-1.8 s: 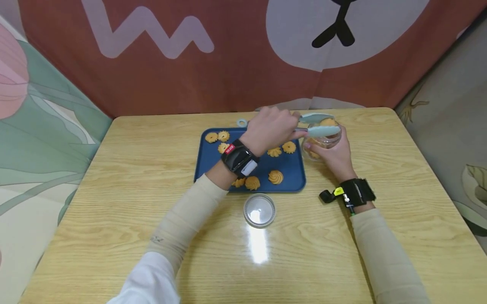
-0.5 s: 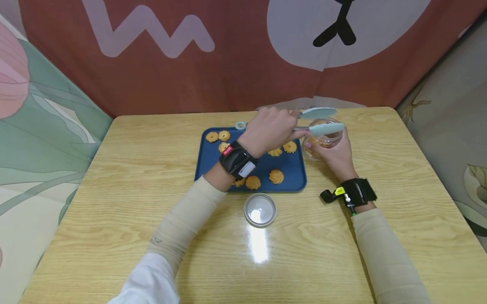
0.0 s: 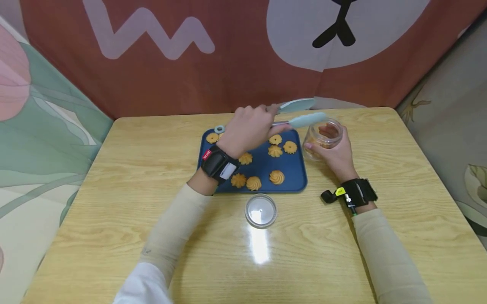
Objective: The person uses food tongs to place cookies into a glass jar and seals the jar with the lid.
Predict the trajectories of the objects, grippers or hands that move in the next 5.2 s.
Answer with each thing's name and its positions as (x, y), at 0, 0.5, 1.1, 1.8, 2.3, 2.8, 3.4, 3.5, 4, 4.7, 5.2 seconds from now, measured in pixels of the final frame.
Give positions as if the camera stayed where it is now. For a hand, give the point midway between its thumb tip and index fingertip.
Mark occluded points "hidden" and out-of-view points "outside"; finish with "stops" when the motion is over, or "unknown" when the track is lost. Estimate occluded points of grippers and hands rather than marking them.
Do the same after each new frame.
light blue food tongs: (278, 118) (252, 126) (248, 137) (249, 141) (248, 140) (247, 139) (247, 136) (247, 135) (252, 129) (273, 116) (289, 120)
golden ring-shaped butter cookie: (275, 139) (275, 139) (275, 139) (277, 145) (278, 143) (276, 142) (278, 138) (279, 137) (287, 132) (310, 120) (325, 125)
left hand: (284, 119) (260, 129) (253, 142) (253, 147) (255, 142) (254, 140) (253, 138) (255, 137) (262, 129) (283, 116) (298, 120)

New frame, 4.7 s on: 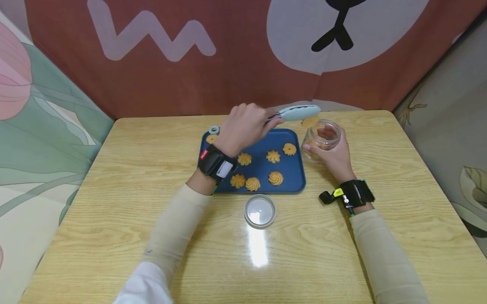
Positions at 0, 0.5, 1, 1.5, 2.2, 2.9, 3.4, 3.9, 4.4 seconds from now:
light blue food tongs: (272, 117) (289, 122) (293, 125) (289, 125) (269, 125) (261, 140) (261, 147) stops
golden ring-shaped butter cookie: (310, 122) (324, 126) (325, 128) hidden hidden hidden hidden hidden hidden
left hand: (282, 118) (298, 122) (301, 124) (297, 125) (278, 126) (266, 143) (265, 155) (268, 155) (269, 154)

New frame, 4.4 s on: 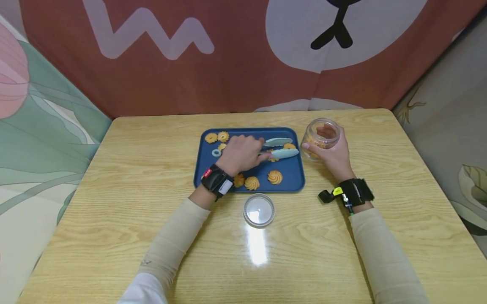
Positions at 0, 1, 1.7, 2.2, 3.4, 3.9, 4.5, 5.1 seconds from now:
light blue food tongs: (262, 149) (261, 147) (258, 141) (257, 138) (285, 134) (289, 133) (286, 132) (275, 134)
golden ring-shaped butter cookie: (289, 147) (289, 145) (287, 136) (289, 132) (320, 126) (323, 125) hidden hidden
left hand: (268, 153) (266, 152) (264, 143) (264, 139) (291, 135) (295, 134) (293, 135) (283, 134)

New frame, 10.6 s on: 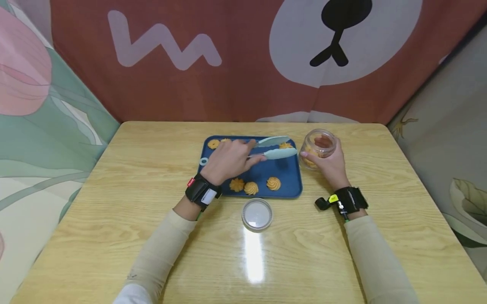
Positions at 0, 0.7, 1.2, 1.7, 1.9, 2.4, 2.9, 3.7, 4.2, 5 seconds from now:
light blue food tongs: (254, 152) (266, 142) (276, 140) (284, 137) (288, 135) (295, 135) (296, 134) (295, 130) (284, 133) (254, 151)
golden star-shaped butter cookie: (285, 146) (298, 139) (309, 138) (314, 136) (317, 135) (322, 136) (321, 137) hidden hidden (319, 146)
left hand: (263, 151) (274, 143) (285, 140) (293, 137) (294, 139) (298, 141) (298, 142) (300, 139) (292, 135) (262, 151)

